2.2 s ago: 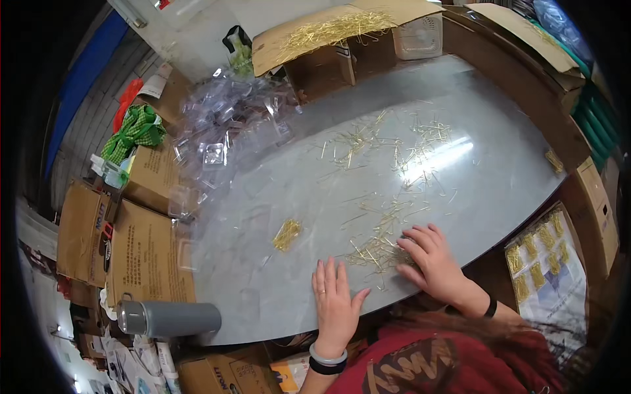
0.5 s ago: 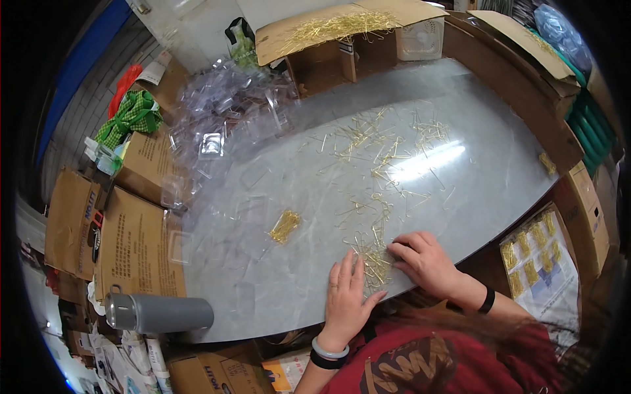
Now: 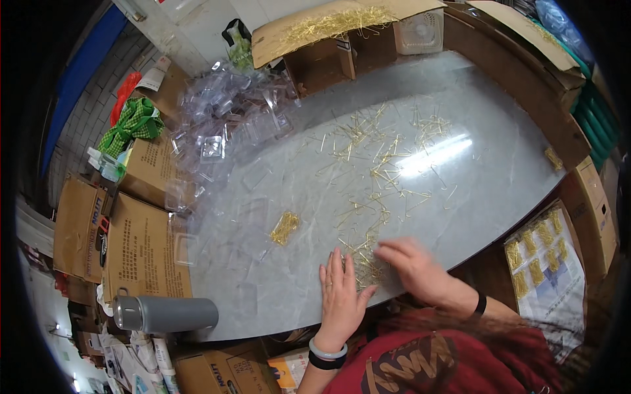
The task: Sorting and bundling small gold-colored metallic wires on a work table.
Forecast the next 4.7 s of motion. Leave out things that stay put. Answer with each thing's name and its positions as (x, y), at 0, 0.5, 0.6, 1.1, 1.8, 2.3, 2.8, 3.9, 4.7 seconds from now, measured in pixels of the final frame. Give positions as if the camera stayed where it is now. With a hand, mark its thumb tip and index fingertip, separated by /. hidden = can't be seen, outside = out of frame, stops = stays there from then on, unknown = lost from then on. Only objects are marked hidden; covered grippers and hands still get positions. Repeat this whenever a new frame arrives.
left hand: (378, 289)/(346, 254) (384, 281)/(354, 252) (384, 281)/(355, 252) (384, 280)/(355, 251) (382, 280)/(351, 250) (385, 278)/(351, 249) (378, 286)/(341, 259) (379, 274)/(370, 252) (350, 285)/(340, 261)
right hand: (394, 268)/(377, 250) (395, 255)/(387, 235) (392, 249)/(390, 228) (395, 248)/(398, 220) (397, 272)/(383, 249) (393, 253)/(383, 224) (398, 282)/(389, 265) (420, 295)/(413, 288) (389, 275)/(375, 263)

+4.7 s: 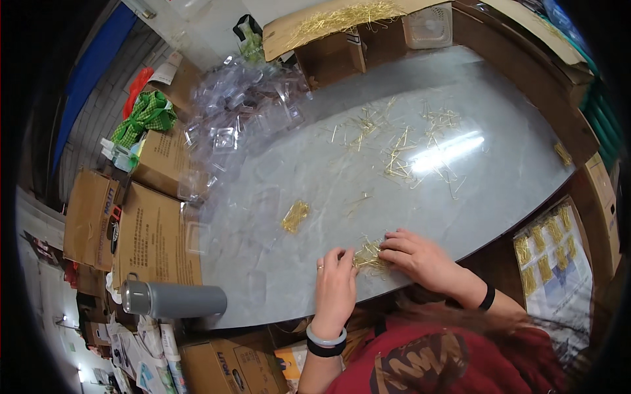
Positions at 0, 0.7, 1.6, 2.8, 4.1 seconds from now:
small pile of gold wires: (369, 257) (367, 263) (381, 259) (383, 271) (381, 266)
left hand: (359, 275)/(349, 251) (374, 276)/(364, 248) (388, 276)/(372, 241) (391, 285)/(373, 248) (383, 275)/(371, 242)
right hand: (397, 265)/(383, 253) (397, 270)/(377, 261) (406, 263)/(382, 227) (395, 281)/(378, 248) (399, 280)/(378, 240)

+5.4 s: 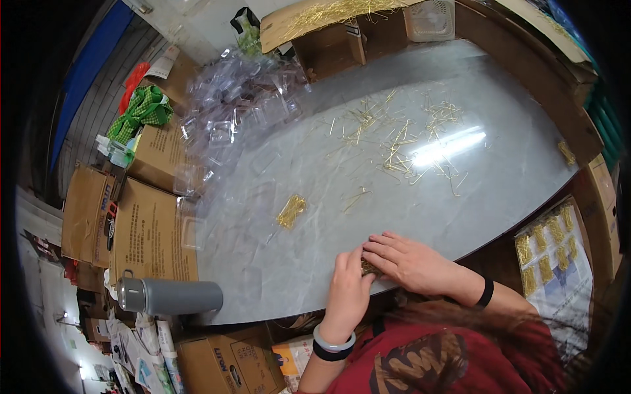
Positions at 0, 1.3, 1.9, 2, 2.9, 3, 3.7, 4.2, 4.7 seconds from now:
small pile of gold wires: (368, 266) (388, 265) (391, 258) (391, 257) (395, 252) (394, 253) (393, 253) (382, 250) (382, 315)
clear plastic tray of gold wires: (291, 211) (291, 211) (291, 211) (291, 211) (291, 211) (290, 212) (341, 261) (382, 315) (380, 318)
left hand: (371, 278)/(359, 246) (382, 278)/(377, 254) (380, 274)/(376, 247) (381, 274)/(378, 246) (287, 238)/(293, 243) (284, 231)/(290, 239) (330, 281)/(321, 268) (374, 329)/(370, 307) (382, 323)/(377, 301)
right hand: (386, 273)/(369, 251) (396, 277)/(384, 237) (390, 280)/(383, 240) (396, 276)/(390, 235) (418, 258)/(402, 237) (417, 258)/(402, 237) (416, 255)/(401, 236) (404, 258)/(390, 236) (400, 319)/(384, 302)

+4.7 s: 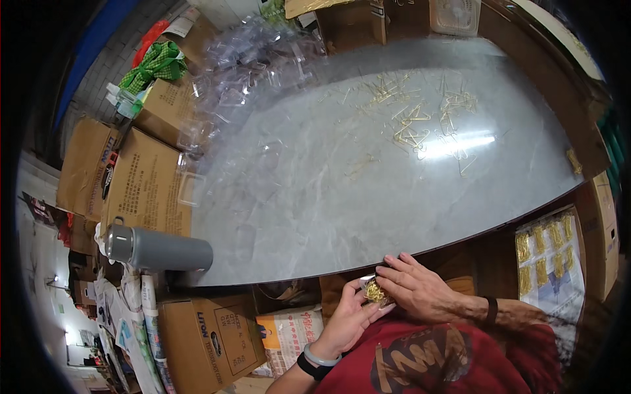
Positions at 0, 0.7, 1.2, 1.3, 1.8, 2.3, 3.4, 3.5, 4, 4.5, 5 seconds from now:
clear plastic tray of gold wires: (375, 293) (374, 231) (387, 224) (386, 224) (393, 221) (391, 221) (384, 218) (385, 218) (379, 223) (383, 219) (377, 221)
left hand: (374, 300)/(371, 277) (387, 253)/(354, 219) (387, 245)/(368, 212) (384, 245)/(369, 213) (381, 242)/(372, 213) (385, 242)/(370, 212) (377, 240)/(364, 216) (376, 241)/(365, 217) (389, 246)/(359, 209) (374, 238)/(349, 213) (388, 245)/(363, 213)
right hand: (394, 297)/(380, 277) (382, 242)/(373, 214) (400, 253)/(397, 214) (397, 253)/(392, 215) (396, 253)/(401, 240) (401, 241)/(402, 228) (385, 243)/(384, 212) (385, 243)/(384, 211) (384, 227)/(380, 196) (403, 238)/(410, 229) (399, 223)/(391, 206)

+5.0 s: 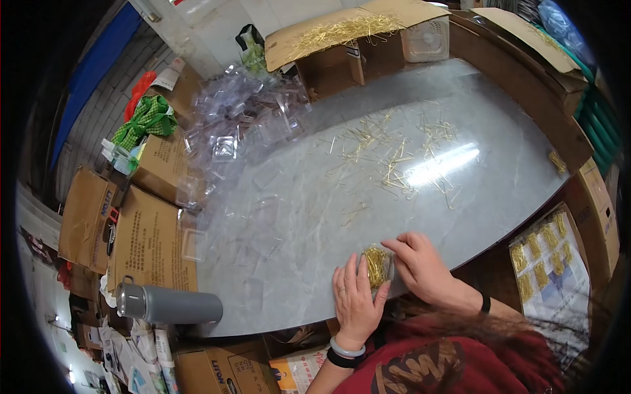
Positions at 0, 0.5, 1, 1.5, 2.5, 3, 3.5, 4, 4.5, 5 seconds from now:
clear plastic tray of gold wires: (376, 266) (380, 267) (377, 276) (376, 278) (371, 279) (374, 280) (375, 275) (382, 271) (381, 265) (390, 266)
left hand: (389, 283)/(362, 257) (390, 282)/(365, 257) (397, 291)/(350, 257) (394, 292)/(349, 260) (395, 289)/(348, 257) (397, 290)/(350, 258) (386, 288)/(357, 257) (384, 283)/(366, 253) (387, 284)/(360, 251) (362, 305)/(344, 255)
right hand: (396, 262)/(386, 247) (400, 266)/(389, 249) (375, 294)/(371, 254) (376, 289)/(370, 263) (381, 298)/(374, 291) (381, 291)/(375, 284) (388, 279)/(375, 252) (388, 297)/(384, 247) (380, 306)/(369, 260) (387, 285)/(384, 252)

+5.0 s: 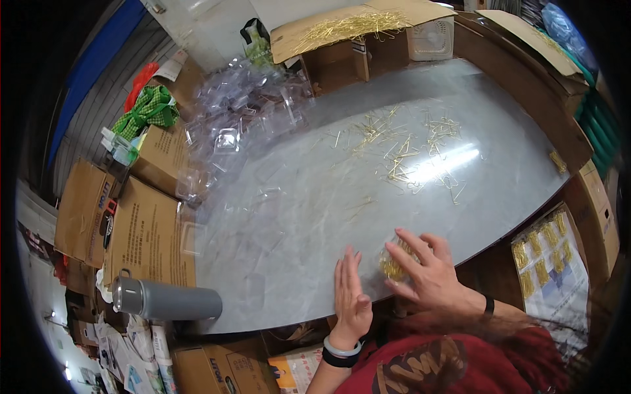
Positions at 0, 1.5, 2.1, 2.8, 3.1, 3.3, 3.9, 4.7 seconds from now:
clear plastic tray of gold wires: (396, 260) (445, 233) (540, 166) (549, 169) stops
loose long gold wires: (422, 156) (422, 156) (422, 156) (422, 156) (415, 164) (410, 170) (377, 227) (393, 227)
left hand: (369, 299)/(349, 249) (394, 268)/(370, 238) (380, 271)/(354, 246) (401, 269)/(373, 244) (404, 269)/(374, 245) (405, 272)/(375, 247) (408, 273)/(381, 243) (406, 271)/(378, 242)
right hand: (392, 280)/(390, 246) (451, 251)/(458, 221) (536, 174)/(550, 165) (454, 122)/(469, 111) (420, 119)/(423, 103) (426, 152)/(419, 132) (425, 230)/(419, 208) (466, 162)/(473, 147)

